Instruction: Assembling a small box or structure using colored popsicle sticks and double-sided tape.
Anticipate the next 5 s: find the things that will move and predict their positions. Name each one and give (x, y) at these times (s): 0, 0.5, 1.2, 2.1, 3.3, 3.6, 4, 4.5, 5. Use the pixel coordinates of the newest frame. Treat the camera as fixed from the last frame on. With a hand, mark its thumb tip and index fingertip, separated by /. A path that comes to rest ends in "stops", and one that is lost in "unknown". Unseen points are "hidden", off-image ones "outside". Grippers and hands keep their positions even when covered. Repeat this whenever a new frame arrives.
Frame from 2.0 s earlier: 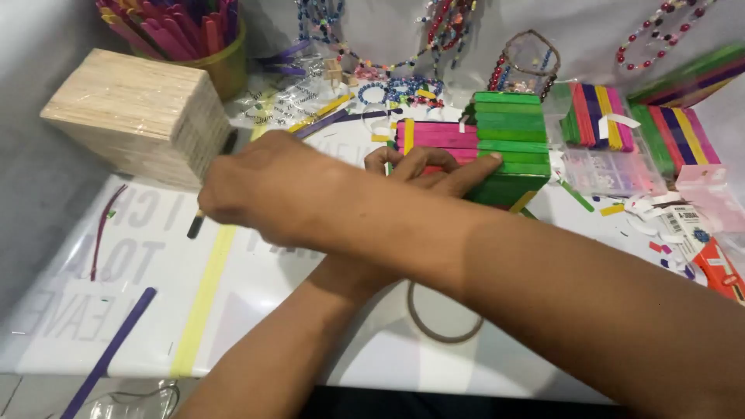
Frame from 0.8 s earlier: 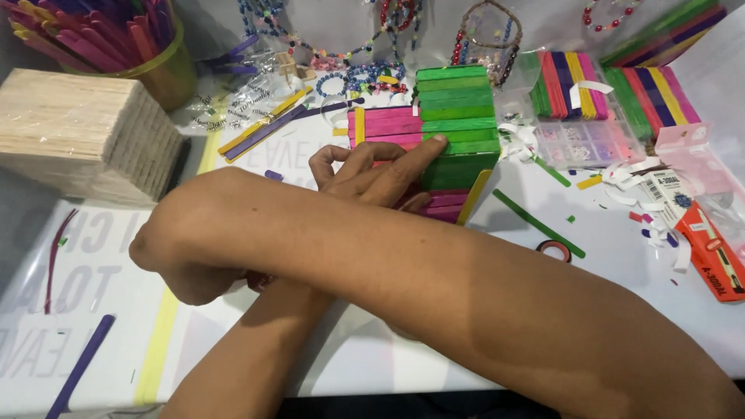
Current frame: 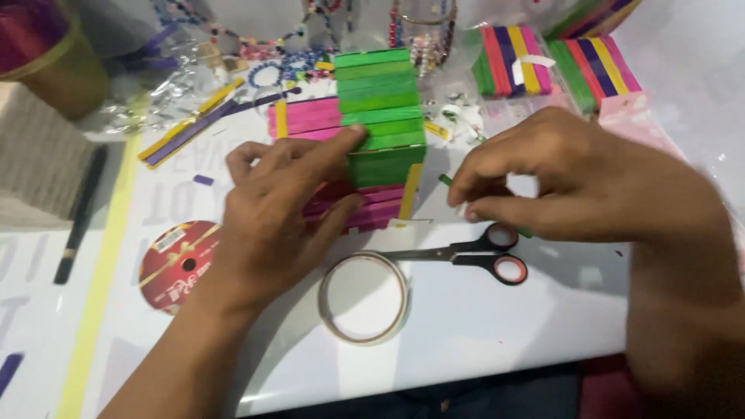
white double-sided tape strip: (462, 211) (400, 225) (396, 219) (404, 212) (393, 212) (393, 207) (393, 209) (407, 204) (411, 202)
right hand: (466, 213)/(457, 211) (417, 237)/(386, 230) (406, 220)/(453, 229) (403, 210)/(443, 218) (405, 193)/(438, 226) (407, 198)/(434, 215) (390, 204)/(434, 202) (417, 226)/(432, 181) (396, 212)/(392, 190)

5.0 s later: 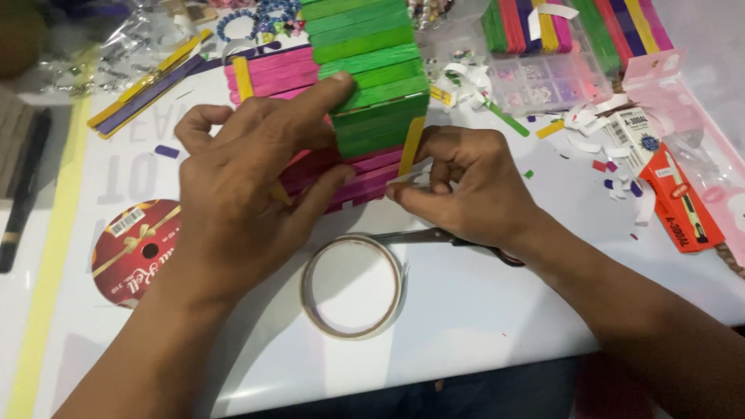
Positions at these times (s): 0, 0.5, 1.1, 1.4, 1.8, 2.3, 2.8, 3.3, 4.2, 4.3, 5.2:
left hand: (349, 159)/(336, 88) (349, 155)/(332, 90) (346, 158)/(336, 90) (348, 159)/(336, 90) (351, 159)/(339, 94) (349, 158)/(339, 91) (347, 157)/(337, 88) (351, 158)/(339, 90) (350, 161)/(341, 92) (349, 164)/(343, 89) (354, 170)/(348, 99)
right hand: (388, 189)/(384, 164) (399, 180)/(431, 187) (399, 176)/(406, 159) (397, 181)/(403, 172) (396, 181)/(410, 182) (398, 180)/(448, 193) (399, 183)/(453, 189) (409, 186)/(465, 193) (414, 188)/(415, 156) (433, 182)/(433, 149) (479, 101)/(505, 134)

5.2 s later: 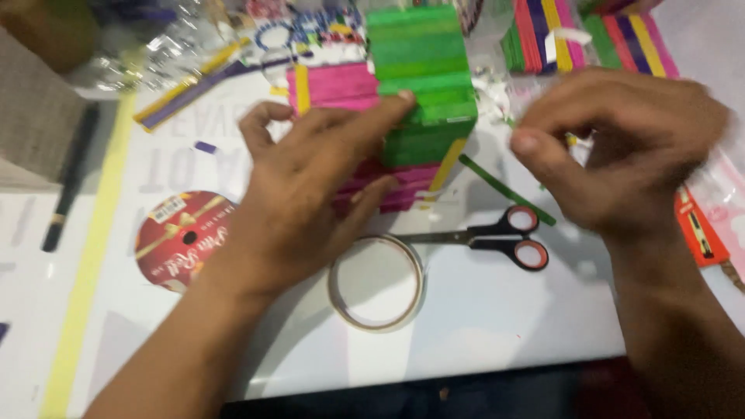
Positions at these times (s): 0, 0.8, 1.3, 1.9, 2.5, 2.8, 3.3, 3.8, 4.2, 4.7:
green and pink popsicle stick structure: (398, 120) (398, 120) (398, 120) (398, 120) (405, 102) (408, 104) (410, 106) (405, 104) stops
white double-sided tape strip: hidden hidden hidden (492, 157) (457, 171) (449, 177) (438, 180) (433, 174) stops
left hand: (388, 171)/(395, 106) (393, 156)/(403, 99) (392, 159)/(401, 94) (389, 169)/(390, 94) (390, 162)/(394, 93) (398, 165)/(394, 93) (399, 163)/(399, 93) (386, 163)/(396, 92) stops
right hand: (509, 113)/(531, 144) (159, 295)/(120, 277) (160, 311)/(108, 327) (497, 174)/(491, 151) (462, 170)/(469, 170) (454, 176)/(464, 178) (442, 178)/(457, 185) (437, 169)/(456, 187) (437, 166)/(473, 190) (431, 177)/(470, 166)

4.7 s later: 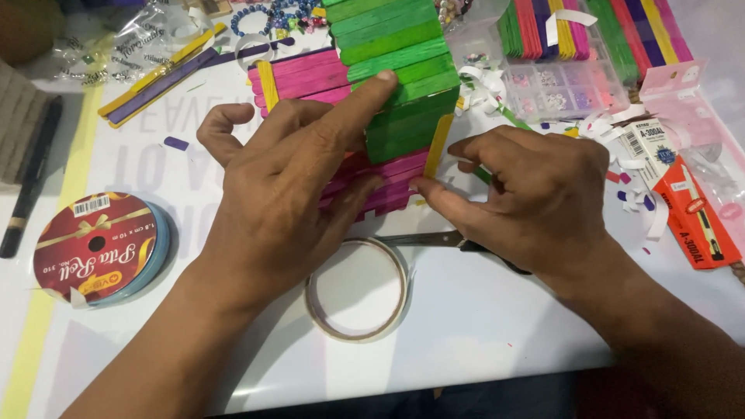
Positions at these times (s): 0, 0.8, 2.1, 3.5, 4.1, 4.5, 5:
white double-sided tape strip: (424, 172) (425, 174) (427, 171) (444, 170) (443, 170) (433, 173) (433, 179)
left hand: (365, 161)/(375, 86) (377, 164)/(378, 87) (371, 165)/(381, 90) (382, 162)/(381, 90) (383, 164)/(385, 91) (390, 168)/(385, 86) (384, 171)/(383, 93)
right hand: (420, 177)/(461, 165) (437, 163)/(451, 187) (443, 165)/(452, 172) (429, 162)/(463, 177) (425, 195)/(441, 167) (429, 171)/(444, 172) (426, 185)/(429, 162)

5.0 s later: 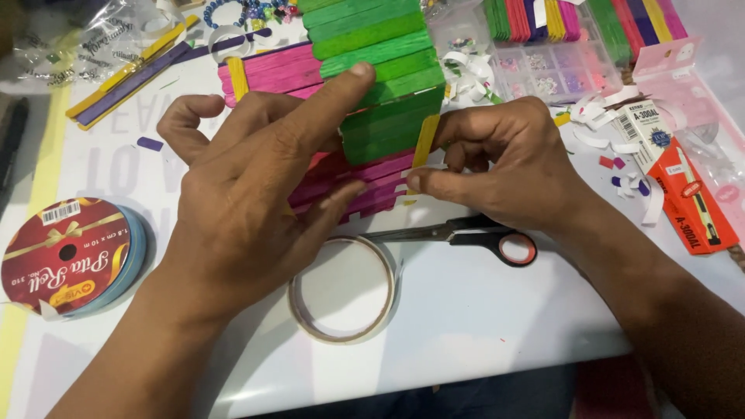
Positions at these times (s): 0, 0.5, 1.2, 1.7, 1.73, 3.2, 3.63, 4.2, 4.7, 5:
green and pink popsicle stick structure: (361, 98) (363, 102) (373, 109) (371, 107) (368, 106) (379, 115) stops
white double-sided tape strip: (412, 173) (411, 174) (433, 176) (434, 176) (432, 176) (428, 195) stops
left hand: (359, 166)/(347, 83) (367, 168)/(351, 88) (364, 169)/(361, 94) (362, 171)/(359, 89) (362, 172)/(358, 90) (373, 179)/(368, 101) (370, 170)/(369, 110) (365, 168)/(373, 113) (358, 158)/(334, 151) (374, 181)/(354, 175)
right hand: (407, 180)/(409, 155) (402, 175)/(419, 165) (423, 182)/(447, 189) (419, 178)/(466, 187) (418, 180)/(451, 183) (443, 170)/(483, 150) (447, 169)/(477, 158) (440, 170)/(476, 163) (441, 175)/(470, 168) (439, 169)/(467, 166)

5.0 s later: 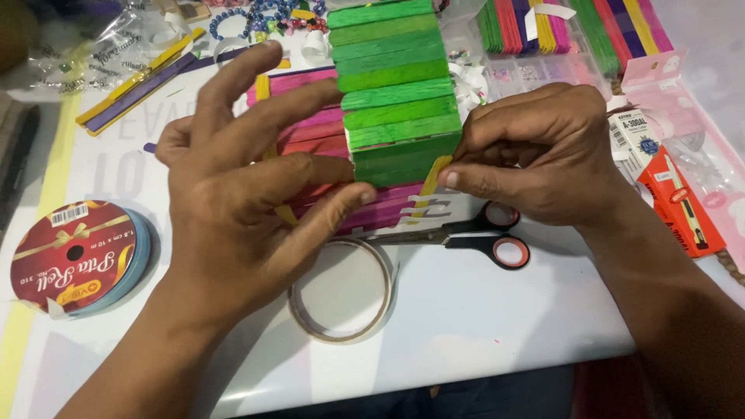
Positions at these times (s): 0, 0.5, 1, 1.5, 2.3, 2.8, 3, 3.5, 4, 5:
white double-sided tape strip: hidden hidden hidden hidden (469, 161) (431, 198) (429, 193) (433, 195) (430, 193) (423, 192)
left hand: (372, 184)/(353, 178) (369, 192)/(353, 192) (368, 193)/(364, 175) (367, 183)/(353, 181) (358, 189)/(342, 188) (370, 182)/(347, 186) (369, 183)/(348, 187) (367, 184)/(347, 191) (370, 189)/(350, 192) (369, 191)/(346, 198)
right hand: (434, 174)/(461, 171) (626, 230)/(583, 182) (9, 324)/outside (49, 299)/outside (491, 163)/(487, 167) (437, 199)/(441, 191) (436, 191)/(443, 190) (438, 194)/(450, 195) (431, 189)/(449, 204) (427, 185)/(450, 186)

